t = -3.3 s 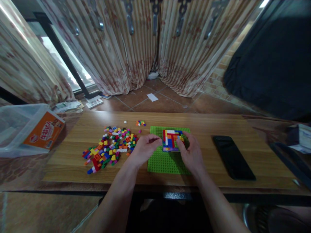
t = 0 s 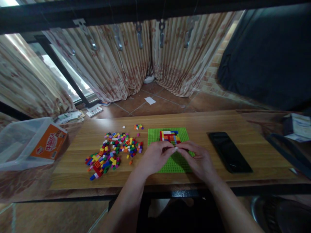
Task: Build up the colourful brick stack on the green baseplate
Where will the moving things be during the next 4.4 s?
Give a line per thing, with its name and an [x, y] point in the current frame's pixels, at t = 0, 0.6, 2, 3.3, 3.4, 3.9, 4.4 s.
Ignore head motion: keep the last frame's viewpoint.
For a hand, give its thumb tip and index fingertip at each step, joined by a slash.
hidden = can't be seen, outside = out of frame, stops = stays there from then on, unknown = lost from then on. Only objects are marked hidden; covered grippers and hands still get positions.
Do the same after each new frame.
small yellow brick: hidden hidden hidden hidden hidden [140, 150] [164, 141]
left hand: [175, 149]/[177, 154] [166, 144]/[160, 134] [146, 135]/[147, 133] [76, 137]/[74, 136] [78, 137]/[76, 135] [125, 133]/[125, 131] [162, 143]/[166, 142]
right hand: [178, 150]/[174, 148] [180, 148]/[179, 148] [186, 139]/[184, 144] [115, 165]/[114, 163] [115, 163]/[115, 161] [141, 152]/[136, 148] [165, 143]/[164, 141]

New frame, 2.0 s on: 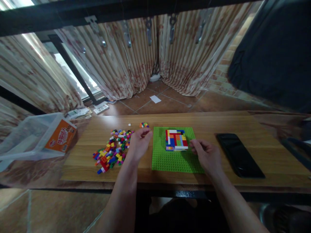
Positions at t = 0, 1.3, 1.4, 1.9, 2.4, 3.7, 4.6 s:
small yellow brick: hidden hidden hidden [146, 147] [170, 140] hidden [185, 137]
left hand: [152, 133]/[153, 131] [86, 132]/[84, 131] [87, 132]/[85, 130] [131, 130]/[132, 129] [169, 142]/[172, 141] [166, 140]/[169, 142] [168, 140]/[169, 142]
right hand: [193, 139]/[190, 144] [121, 161]/[120, 159] [121, 159]/[121, 157] [147, 150]/[142, 145] [171, 142]/[170, 140] [180, 138]/[177, 138] [183, 138]/[185, 133]

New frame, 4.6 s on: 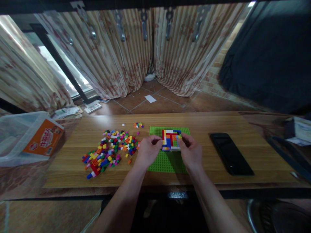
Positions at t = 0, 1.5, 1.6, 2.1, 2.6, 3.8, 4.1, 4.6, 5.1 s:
left hand: [163, 141]/[164, 142] [92, 170]/[95, 164] [93, 170]/[96, 164] [91, 159]/[99, 154] [101, 150]/[103, 150] [163, 148]/[164, 146] [163, 148]/[163, 146] [163, 148]/[164, 148] [165, 150]/[162, 140]
right hand: [178, 139]/[179, 134] [179, 139]/[180, 134] [179, 138]/[180, 134] [179, 139]/[180, 134] [178, 138]/[180, 134] [179, 136]/[178, 132] [176, 136]/[178, 131] [166, 141]/[177, 130] [175, 136]/[178, 130]

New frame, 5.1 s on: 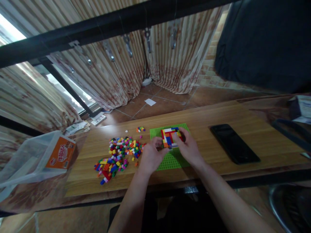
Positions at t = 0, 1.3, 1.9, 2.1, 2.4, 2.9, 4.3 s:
small pink-purple brick: [146, 154] [146, 154] [145, 153] [145, 154] [145, 152] [146, 152] [149, 148]
left hand: [168, 150]/[164, 141] [135, 140]/[136, 132] [127, 139]/[127, 134] [129, 138]/[129, 134] [132, 139]/[133, 135] [131, 139]/[132, 135] [151, 151]/[151, 151]
right hand: [174, 135]/[178, 129] [158, 151]/[156, 150] [145, 156]/[144, 153] [145, 155]/[144, 155] [146, 155]/[144, 155] [147, 155]/[143, 152] [150, 153]/[147, 150]

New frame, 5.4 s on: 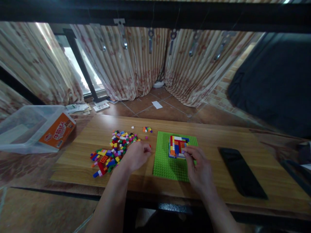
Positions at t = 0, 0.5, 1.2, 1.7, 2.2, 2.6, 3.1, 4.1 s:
left hand: [147, 153]/[151, 157] [164, 153]/[167, 154] [173, 152]/[174, 149] [173, 151]/[174, 149] [174, 152]/[176, 150] [176, 150]/[177, 149] [173, 150]/[177, 150] [178, 150]/[175, 147]
right hand: [186, 153]/[181, 151] [178, 154]/[174, 152] [178, 154]/[175, 153] [179, 153]/[175, 153] [185, 153]/[178, 156] [184, 151]/[180, 153] [182, 147]/[182, 150] [183, 150]/[182, 147]

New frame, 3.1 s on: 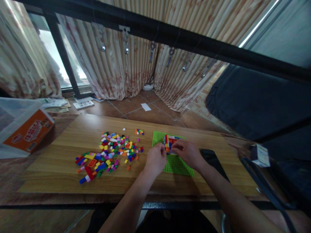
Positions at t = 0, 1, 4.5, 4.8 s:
colourful brick stack: [172, 144] [172, 144] [176, 160] [172, 153]
right hand: [171, 149]/[171, 152] [172, 152]/[171, 150] [168, 166]/[176, 152] [165, 161]/[175, 147]

